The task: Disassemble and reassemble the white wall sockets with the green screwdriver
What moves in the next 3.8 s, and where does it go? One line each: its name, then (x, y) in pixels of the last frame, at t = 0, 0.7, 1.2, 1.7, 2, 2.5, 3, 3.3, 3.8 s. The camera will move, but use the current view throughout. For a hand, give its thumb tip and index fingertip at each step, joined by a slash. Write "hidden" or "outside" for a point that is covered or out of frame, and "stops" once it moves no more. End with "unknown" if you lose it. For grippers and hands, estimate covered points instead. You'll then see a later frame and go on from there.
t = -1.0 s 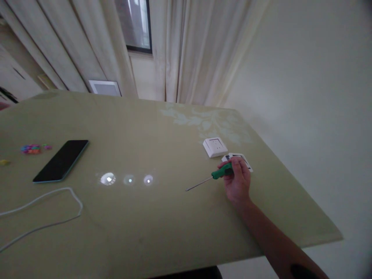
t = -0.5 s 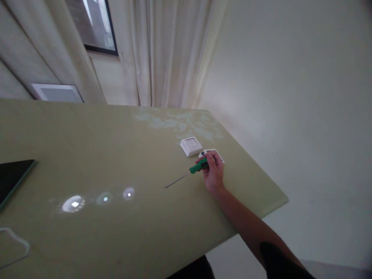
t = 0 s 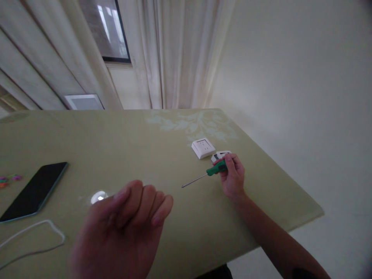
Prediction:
green screwdriver: (213, 170) (214, 175) (210, 172) (185, 192) (196, 183) (208, 172) (219, 163) (225, 158) (268, 138)
right hand: (227, 156)/(225, 160) (228, 156)/(226, 160) (193, 173)/(181, 168) (169, 194)/(145, 191) (171, 171)/(154, 170) unknown

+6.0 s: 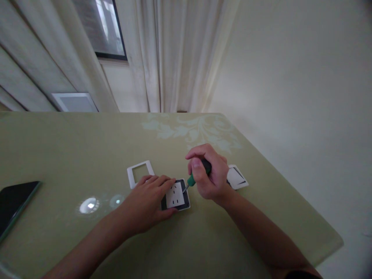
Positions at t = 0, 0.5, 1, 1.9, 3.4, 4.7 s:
black and white socket module: (176, 195) (176, 196) (174, 197) (176, 201) (173, 207) (174, 209)
white socket back box: (180, 208) (181, 209) (180, 210) (183, 213) (179, 216) (179, 221)
left hand: (173, 209)/(177, 183) (174, 209)/(178, 183) (171, 212)/(177, 187) (175, 216)/(173, 193) (169, 222)/(165, 199) (168, 227)/(172, 199)
right hand: (191, 161)/(185, 160) (188, 166)/(189, 165) (185, 177)/(191, 173) (175, 183)/(192, 181) (171, 180)/(190, 173) (177, 182)/(187, 177)

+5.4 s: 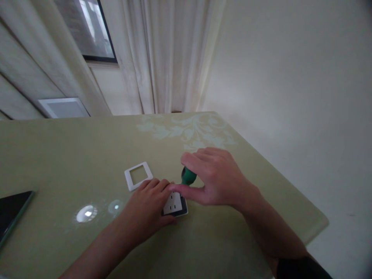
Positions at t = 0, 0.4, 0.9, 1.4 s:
left hand: (172, 221)/(174, 193) (171, 219)/(173, 190) (179, 198)/(179, 193) (179, 189)/(183, 195)
right hand: (178, 180)/(181, 173) (181, 176)/(183, 172) (180, 184)/(168, 170) (177, 177)/(167, 166)

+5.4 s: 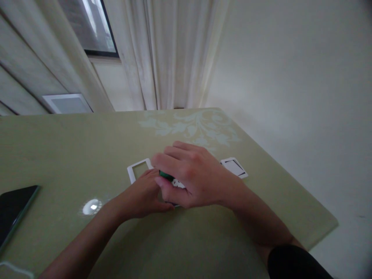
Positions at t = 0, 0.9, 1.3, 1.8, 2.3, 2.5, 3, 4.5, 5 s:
green screwdriver: (166, 176) (169, 172) (172, 168) (168, 167) (164, 176) (166, 171) (168, 168) (187, 147) (191, 147)
black and white socket module: (178, 185) (177, 197) (178, 196) (178, 196) (175, 187) (177, 186) (177, 196) (176, 191) (174, 194)
left hand: (174, 201)/(178, 189) (165, 182)/(166, 185) (170, 182)/(165, 185) (171, 181)/(168, 184) (172, 202)/(181, 192) (165, 189)/(169, 187) (168, 187)/(167, 189) (175, 204)/(173, 182) (173, 208)/(173, 184)
right hand: (156, 179)/(156, 172) (152, 179)/(149, 164) (152, 176)/(149, 157) (154, 170)/(147, 158) (157, 184)/(147, 172) (159, 178)/(145, 161) (151, 174)/(148, 159) (170, 146)/(171, 130) (174, 144)/(175, 127)

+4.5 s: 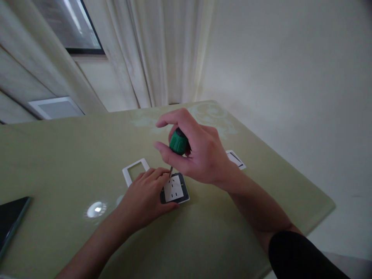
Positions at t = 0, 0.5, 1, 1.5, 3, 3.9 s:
green screwdriver: (177, 146) (181, 145) (183, 143) (198, 130) hidden hidden
black and white socket module: (174, 189) (172, 192) (171, 194) (159, 170) (130, 172) (128, 170)
white socket back box: (180, 201) (180, 205) (173, 208) (165, 201) stops
left hand: (174, 202)/(171, 181) (172, 206)/(170, 183) (173, 196)/(171, 188) (158, 167)/(159, 164) (108, 158)/(130, 150) (102, 155)/(129, 142)
right hand: (159, 146)/(158, 129) (162, 144)/(162, 125) (164, 141)/(164, 123) (175, 128)/(172, 119) (129, 203)/(114, 181) (135, 180)/(136, 161)

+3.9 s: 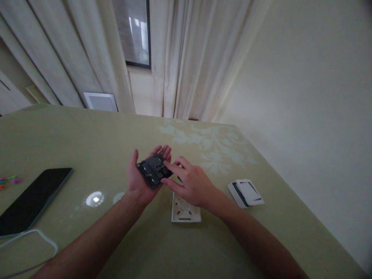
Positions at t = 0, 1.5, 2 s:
black and white socket module: (155, 170) (159, 171) (169, 166)
left hand: (138, 151)/(160, 146) (146, 154)/(166, 147) (167, 162)/(172, 162)
right hand: (161, 182)/(163, 164) (162, 186)/(150, 172) (172, 172)/(169, 164)

